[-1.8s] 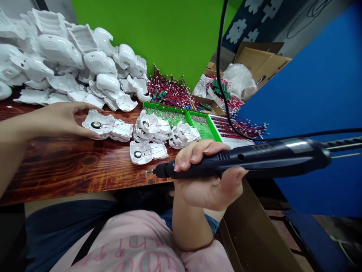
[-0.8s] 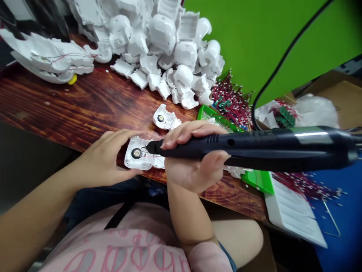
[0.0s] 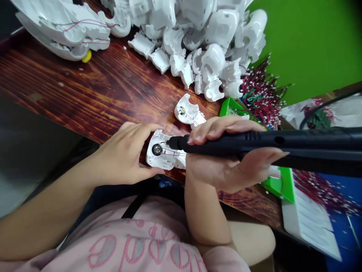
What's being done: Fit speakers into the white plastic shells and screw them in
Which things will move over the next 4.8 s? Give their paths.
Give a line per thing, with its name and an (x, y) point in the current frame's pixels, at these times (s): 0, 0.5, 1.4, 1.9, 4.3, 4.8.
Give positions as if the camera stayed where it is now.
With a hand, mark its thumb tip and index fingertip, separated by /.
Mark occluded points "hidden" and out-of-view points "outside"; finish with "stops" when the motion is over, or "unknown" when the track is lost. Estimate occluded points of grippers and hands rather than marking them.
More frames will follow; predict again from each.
black electric screwdriver: (274, 147) (263, 145) (295, 136) (299, 136) (347, 119) outside
white plastic shell with speaker: (164, 152) (164, 152) (163, 152) (164, 151) (177, 133) (177, 133)
right hand: (279, 136)/(237, 140) (280, 135)/(232, 136) (244, 124)/(225, 131) (230, 126)/(221, 129) (330, 110)/(330, 114) unknown

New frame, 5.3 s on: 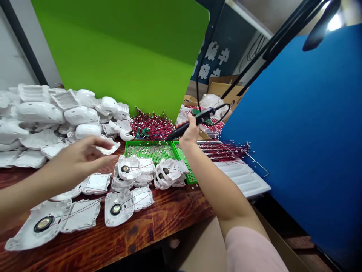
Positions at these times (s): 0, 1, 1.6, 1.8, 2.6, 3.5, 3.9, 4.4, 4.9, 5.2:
black electric screwdriver: (191, 124) (240, 167) (260, 210) (253, 208) (255, 208) (286, 200) (275, 197) (263, 207) (245, 204) (233, 199)
left hand: (116, 158)/(110, 149) (168, 191)/(162, 189) (170, 197)/(168, 195) (169, 196)/(168, 192) (171, 196)/(170, 192) (183, 196)/(186, 190) (180, 203)/(181, 196) (175, 211)/(173, 201) (172, 209)/(173, 200) (173, 208)/(171, 202)
right hand: (190, 113)/(190, 120) (257, 154)/(237, 159) (268, 212)/(246, 204) (251, 205)/(240, 201) (253, 207)/(241, 200) (269, 195)/(257, 193) (271, 193)/(249, 193) (265, 197)/(244, 199) (272, 192)/(243, 200) (250, 195)/(223, 196)

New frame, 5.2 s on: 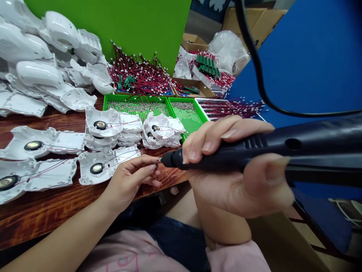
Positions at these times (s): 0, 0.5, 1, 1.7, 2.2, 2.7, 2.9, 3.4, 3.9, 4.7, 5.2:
black electric screwdriver: hidden hidden (248, 149) (268, 141) (263, 140) (261, 142) (267, 146) (258, 134) hidden hidden hidden
white plastic shell with speaker: (28, 178) (28, 178) (28, 178) (28, 178) (28, 178) (28, 178) (28, 178) (28, 178) (28, 178) (8, 189) (5, 189)
left hand: (160, 166)/(160, 161) (158, 169)/(160, 156) (157, 168)/(161, 156) (159, 166)/(160, 159) (160, 168)/(162, 167) (161, 165)/(159, 164) (161, 166)/(159, 162) (111, 198)/(123, 181) unknown

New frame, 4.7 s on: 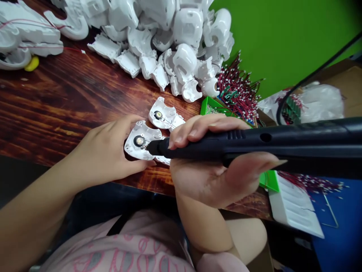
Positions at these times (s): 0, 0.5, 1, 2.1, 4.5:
black electric screwdriver: hidden (229, 133) (218, 133) hidden hidden
left hand: (144, 155)/(143, 120) (146, 157)/(143, 120) (147, 159)/(142, 121) (149, 157)/(142, 127) (84, 94)/(92, 81)

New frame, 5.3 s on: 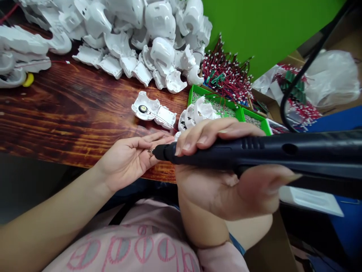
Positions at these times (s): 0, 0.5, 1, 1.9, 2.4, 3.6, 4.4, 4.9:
black electric screwdriver: hidden (239, 152) (244, 152) (272, 155) (261, 150) (205, 83) (156, 91) (153, 92)
white plastic shell with speaker: (153, 111) (153, 111) (153, 111) (153, 111) (153, 111) (133, 142) stops
left hand: (154, 147)/(167, 133) (154, 143)/(167, 132) (156, 144)/(167, 130) (149, 149)/(145, 128) (147, 149)/(154, 147) (128, 156)/(119, 116) (127, 155)/(121, 119) (127, 155)/(121, 119)

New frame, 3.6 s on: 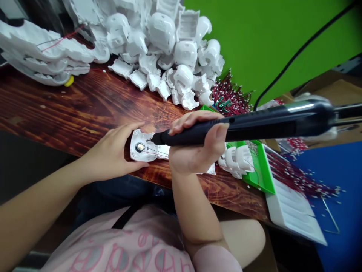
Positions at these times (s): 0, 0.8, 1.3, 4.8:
black electric screwdriver: (246, 127) (203, 121) (200, 121) outside
left hand: (146, 161)/(145, 124) (145, 160)/(145, 127) (145, 159)/(145, 127) (261, 160)/(241, 143)
right hand: (223, 119)/(202, 123) (191, 113)/(174, 120) (191, 112)/(177, 120) outside

